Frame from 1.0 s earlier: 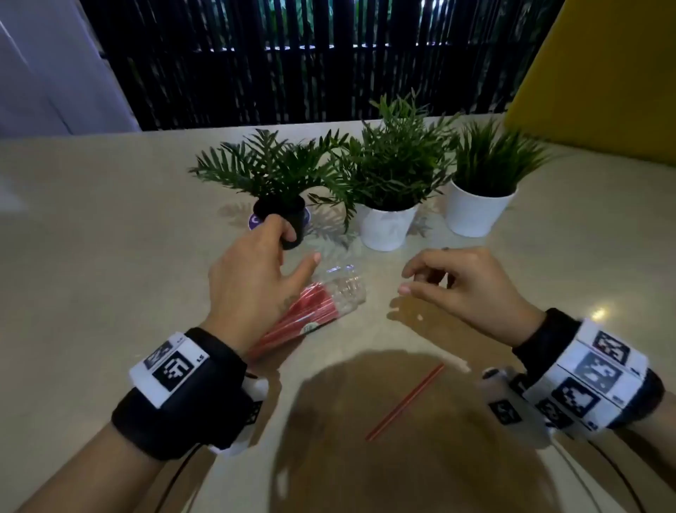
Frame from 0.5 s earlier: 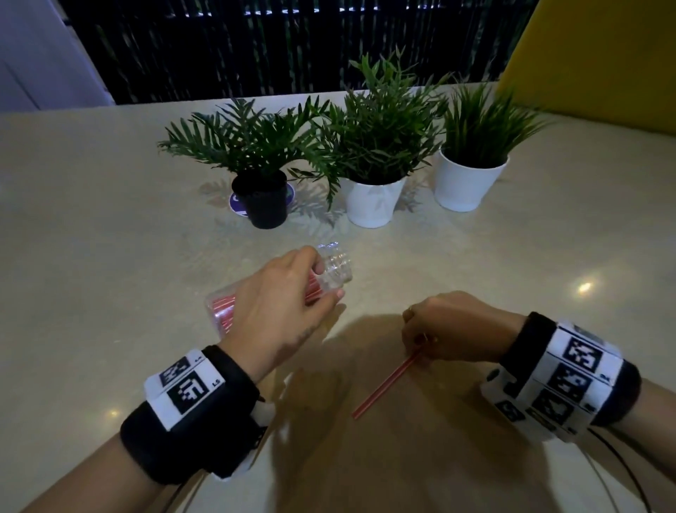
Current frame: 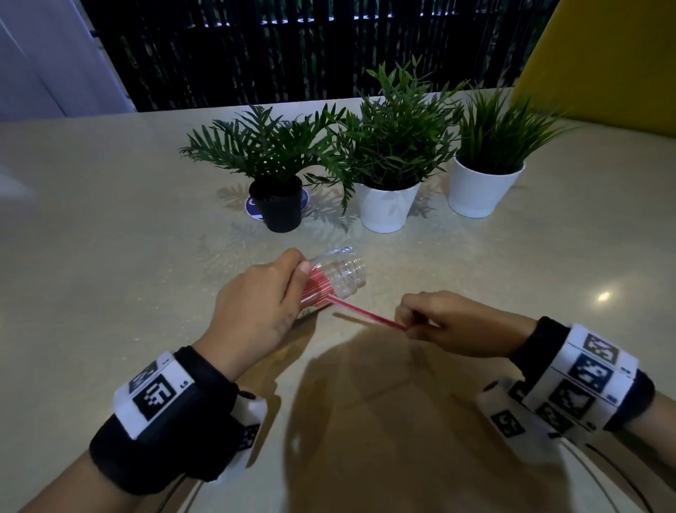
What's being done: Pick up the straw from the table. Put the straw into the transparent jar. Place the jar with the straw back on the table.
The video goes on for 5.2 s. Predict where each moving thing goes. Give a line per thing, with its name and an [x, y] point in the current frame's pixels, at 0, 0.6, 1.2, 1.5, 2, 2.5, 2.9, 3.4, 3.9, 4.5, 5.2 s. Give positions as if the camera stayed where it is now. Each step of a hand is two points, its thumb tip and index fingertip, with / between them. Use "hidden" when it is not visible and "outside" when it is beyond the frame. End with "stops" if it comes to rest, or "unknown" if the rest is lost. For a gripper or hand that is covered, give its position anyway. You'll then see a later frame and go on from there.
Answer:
red and white striped straw: [372, 315] [294, 259] [226, 252] [212, 255] [205, 254] [207, 253] [119, 123] [171, 120] [230, 162] hidden hidden
transparent jar of red straws: [304, 290] [294, 289] [292, 296] [294, 291] [306, 298] [309, 283] [298, 264] [302, 248] [296, 240] [296, 231] [298, 223]
left hand: [308, 260]/[305, 269] [314, 268]/[329, 274] [242, 242]/[261, 259] [227, 249]/[247, 238] [220, 247]/[242, 235] [227, 247]/[232, 249] [161, 117]/[150, 116] [213, 117]/[203, 119] [248, 137]/[266, 147] [196, 120]/[202, 93] [310, 243]/[280, 198]
right hand: [406, 328]/[419, 330] [319, 312]/[325, 313] [292, 291]/[300, 268] [265, 281]/[281, 250] [276, 313]/[291, 258] [296, 310]/[313, 245] [287, 304]/[306, 217] [291, 299]/[316, 210] [276, 300]/[301, 209] [275, 291]/[306, 196] [302, 247]/[318, 189]

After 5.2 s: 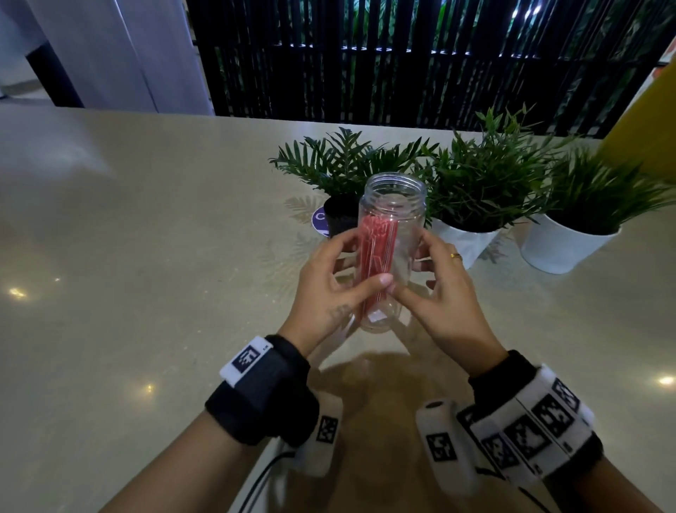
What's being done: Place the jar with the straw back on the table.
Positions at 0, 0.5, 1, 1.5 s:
transparent jar of red straws: [386, 254] [393, 237] stops
left hand: [397, 276]/[372, 226] [396, 256]/[383, 217] [395, 256]/[380, 217] [381, 252]/[342, 207]
right hand: [383, 278]/[408, 222] [390, 260]/[411, 220] [390, 260]/[413, 219] [409, 252]/[433, 217]

